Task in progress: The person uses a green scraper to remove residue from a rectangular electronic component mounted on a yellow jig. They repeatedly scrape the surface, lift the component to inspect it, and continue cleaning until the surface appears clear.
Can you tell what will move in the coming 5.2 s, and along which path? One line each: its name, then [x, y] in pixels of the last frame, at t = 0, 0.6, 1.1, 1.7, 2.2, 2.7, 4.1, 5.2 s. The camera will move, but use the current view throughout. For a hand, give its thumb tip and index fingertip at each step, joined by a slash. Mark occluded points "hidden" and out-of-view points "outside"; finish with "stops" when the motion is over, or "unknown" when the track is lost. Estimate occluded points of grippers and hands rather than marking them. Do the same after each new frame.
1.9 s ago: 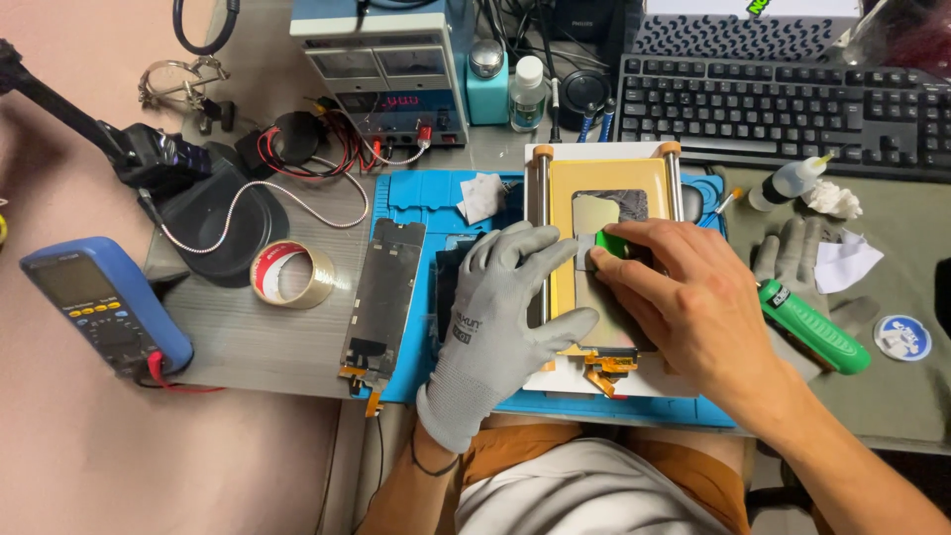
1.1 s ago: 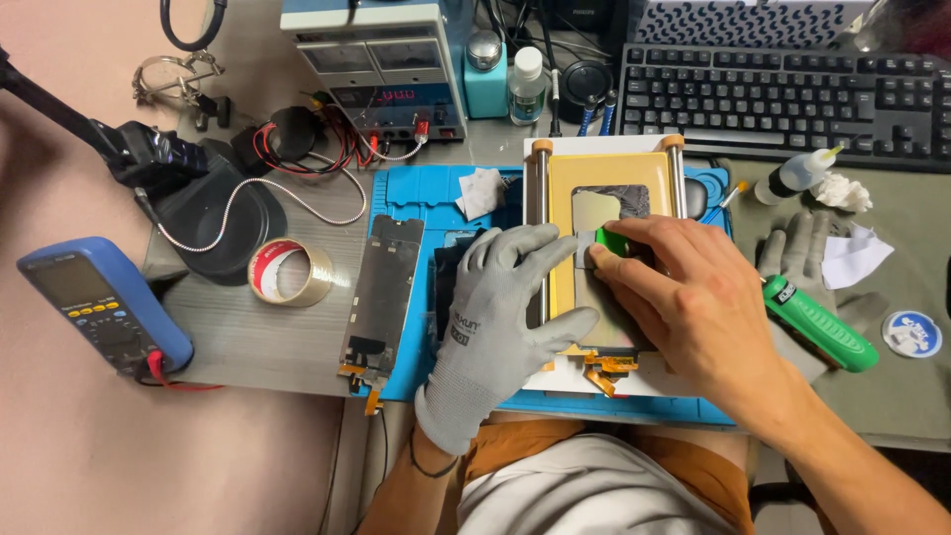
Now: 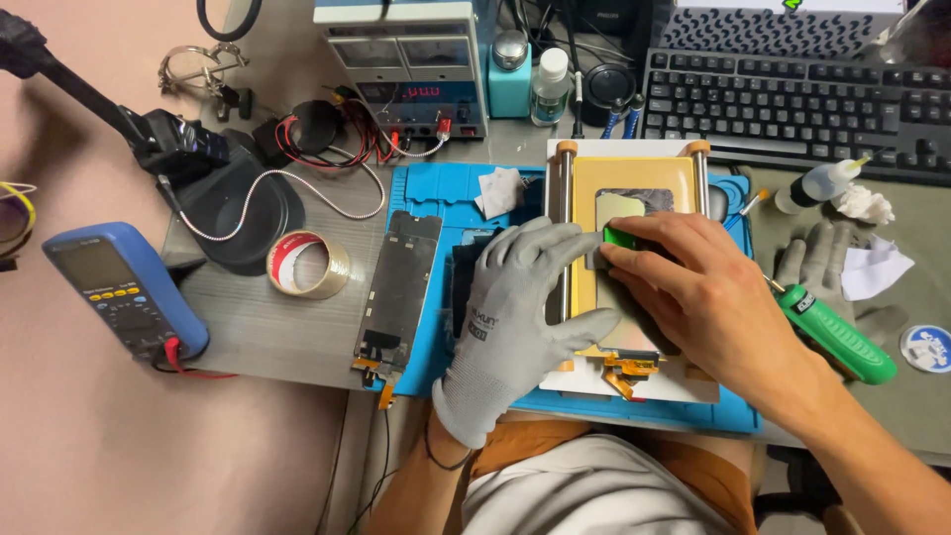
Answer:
green razor blade scraper: [611, 244] [631, 254] [624, 250] [607, 265] [614, 287] [684, 276] [656, 254] [661, 233]
left hand: [613, 314]/[594, 240] [613, 316]/[590, 251] [611, 315]/[608, 241] [584, 286]/[580, 264] [514, 263]/[523, 271] [494, 253]/[493, 263] [620, 311]/[624, 302] [620, 314]/[628, 301]
right hand: [622, 273]/[606, 253] [636, 282]/[628, 252] [626, 276]/[619, 252] [618, 291]/[611, 267] [622, 312]/[616, 277] [691, 300]/[696, 280] [642, 282]/[668, 258] [643, 245]/[677, 238]

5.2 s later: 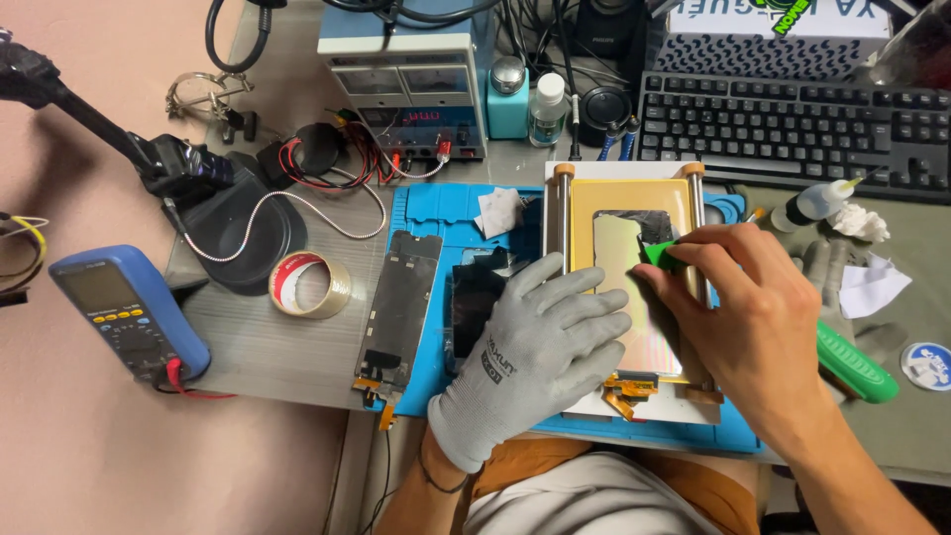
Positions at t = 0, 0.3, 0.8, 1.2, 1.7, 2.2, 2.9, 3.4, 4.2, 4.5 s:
green razor blade scraper: [660, 253] [661, 247] [663, 238] [660, 235] [660, 234] [659, 232] [653, 229] [644, 223] [579, 289] [579, 290]
left hand: [620, 334]/[628, 320] [619, 333]/[628, 321] [617, 335]/[627, 325] [616, 335]/[626, 325] [617, 338]/[628, 325] [615, 336]/[628, 327] [619, 336]/[629, 327] [620, 335]/[629, 326] [539, 286]/[540, 289] [540, 288]/[540, 292]
right hand: [642, 264]/[675, 257] [645, 262]/[675, 250] [656, 262]/[671, 238] [656, 258]/[672, 240] [654, 258]/[674, 237] [655, 257]/[674, 240] [653, 249]/[651, 222] [652, 240]/[646, 218] [593, 320]/[593, 267] [592, 324]/[599, 269]

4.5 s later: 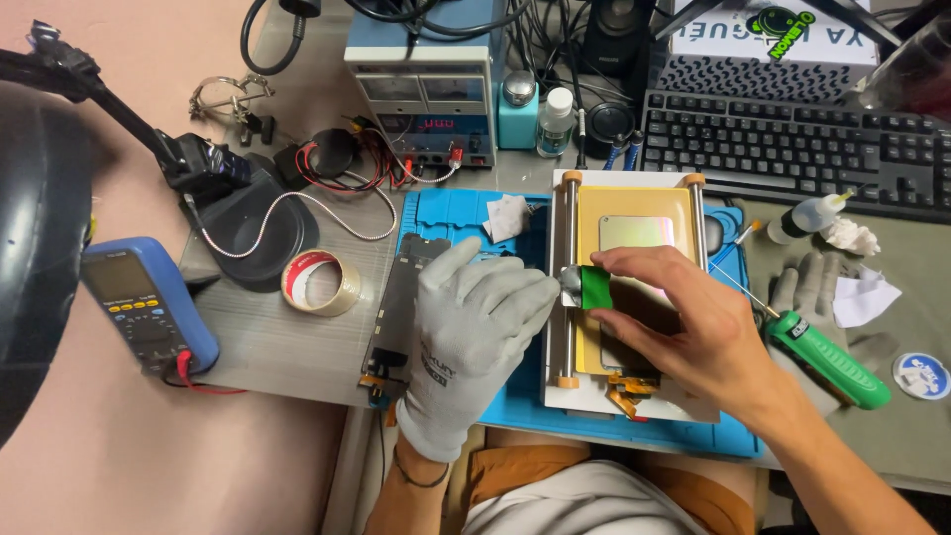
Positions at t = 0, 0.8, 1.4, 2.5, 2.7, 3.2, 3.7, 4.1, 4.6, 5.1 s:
green razor blade scraper: [587, 287] [616, 283] [617, 310] [641, 300] [688, 284] [743, 307] [697, 345] [693, 330] [693, 324] [694, 322]
left hand: [550, 284]/[551, 287] [486, 272]/[500, 273] [570, 305]/[593, 297] [477, 265]/[497, 256] [479, 261]/[482, 287] [536, 291]/[543, 291] [655, 381]/[647, 341] [649, 357]/[648, 334] stops
right hand: [599, 320]/[607, 267] [629, 317]/[644, 263] [635, 340]/[643, 284] [661, 336]/[677, 282] [705, 313]/[720, 274] [752, 329]/[756, 310] [685, 364]/[704, 355] [680, 351]/[699, 336] [674, 344]/[696, 334] [673, 339]/[692, 334]

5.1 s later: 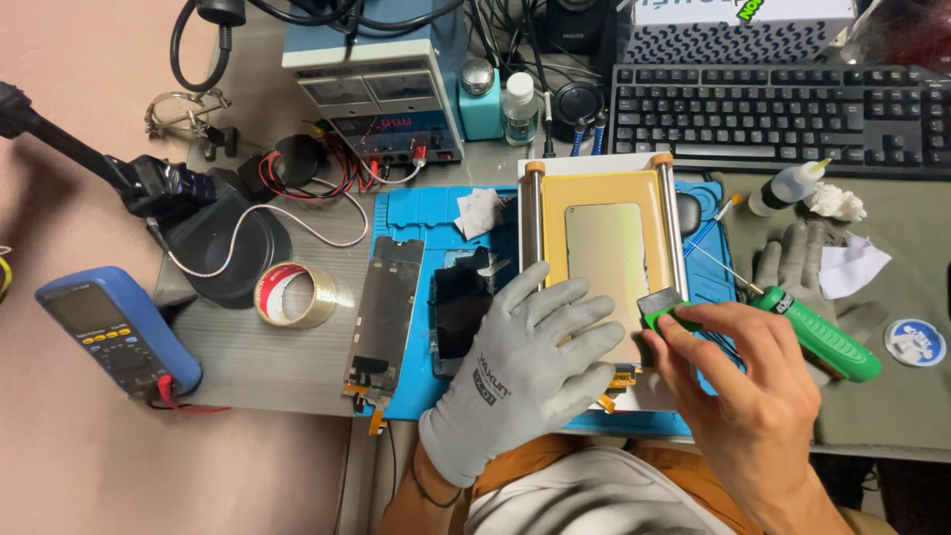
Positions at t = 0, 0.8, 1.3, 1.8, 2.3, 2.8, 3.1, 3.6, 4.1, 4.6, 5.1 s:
green razor blade scraper: [664, 312] [657, 316] [653, 315] [651, 313] [650, 310] [654, 304] [654, 304] [653, 302] [656, 296] [657, 290] [659, 283]
left hand: [616, 355]/[618, 332] [616, 356]/[617, 332] [617, 354]/[618, 328] [612, 344]/[619, 324] [610, 345]/[619, 322] [619, 348]/[624, 318] [615, 345]/[625, 316] [614, 342]/[623, 315] [618, 338]/[624, 310] [623, 339]/[628, 300] [626, 329]/[631, 289]
right hand: [645, 331]/[662, 324] [643, 340]/[653, 323] [662, 342]/[651, 319] [698, 339]/[642, 319] [681, 339]/[640, 315] [703, 339]/[645, 311] [692, 334]/[643, 309] [683, 326]/[642, 307] [675, 319]/[646, 302] [671, 307]/[646, 294] [660, 303]/[650, 290]

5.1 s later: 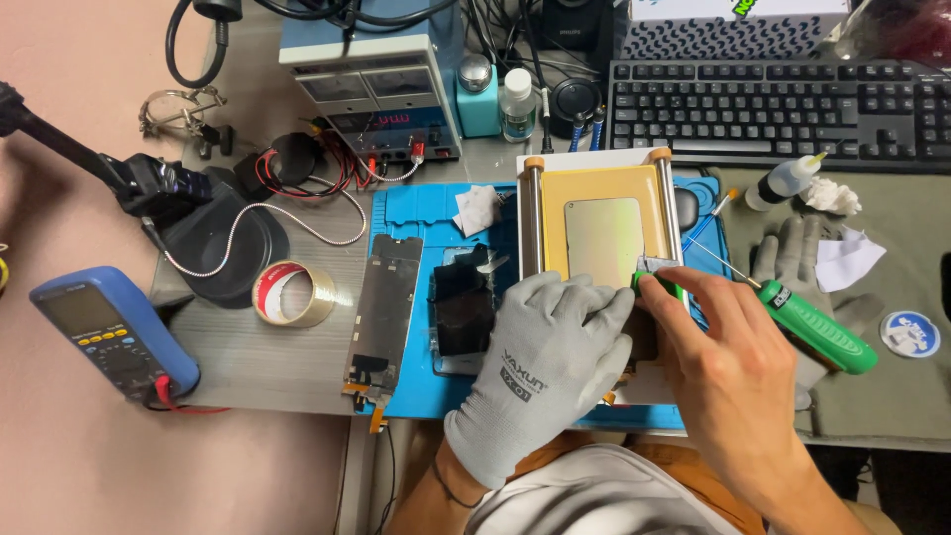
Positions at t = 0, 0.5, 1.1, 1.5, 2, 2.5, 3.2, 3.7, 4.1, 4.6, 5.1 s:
green razor blade scraper: [657, 278] [655, 272] [655, 267] [654, 260] [647, 261] [544, 312] [520, 297] [519, 292] [519, 297] [535, 298] [559, 291]
left hand: [625, 324]/[629, 283] [629, 322]/[628, 281] [629, 322]/[628, 277] [627, 318]/[626, 275] [615, 316]/[618, 282] [529, 311]/[543, 295] [501, 295]/[512, 299] [506, 300]/[507, 311] [492, 305]/[504, 318] [444, 287]/[462, 277] [433, 290]/[447, 277]
right hand: [658, 297]/[648, 285] [661, 293]/[647, 276] [671, 294]/[646, 274] [676, 294]/[644, 268] [652, 282]/[639, 270] [565, 362]/[563, 333] [524, 325]/[543, 308] [534, 315]/[540, 307] [536, 322]/[542, 307] [554, 321]/[560, 304] [576, 315]/[584, 302]

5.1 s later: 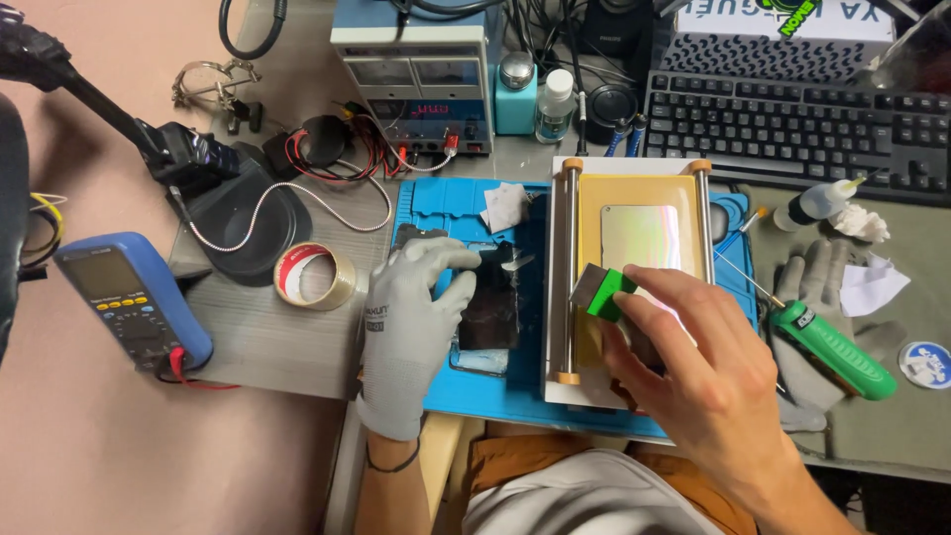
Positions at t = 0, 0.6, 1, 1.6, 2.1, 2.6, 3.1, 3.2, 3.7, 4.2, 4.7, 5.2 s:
green razor blade scraper: [600, 291] [580, 305] [669, 314] [725, 346] [694, 337] [692, 329] stops
left hand: [465, 281]/[479, 270] [546, 296]/[553, 283] [519, 300]/[537, 318] [603, 325]/[609, 297] [630, 355]/[619, 276] [625, 349]/[621, 285] [634, 339]/[651, 313] [649, 351]/[659, 321] [656, 346]/[666, 320] [660, 345]/[668, 317] stops
right hand: [615, 316]/[627, 303] [599, 334]/[603, 316] [670, 340]/[696, 322] [729, 377]/[748, 347] [694, 363]/[710, 333] [685, 355]/[703, 331] [677, 353]/[699, 337] [677, 355]/[699, 339] [675, 353]/[698, 335] stops

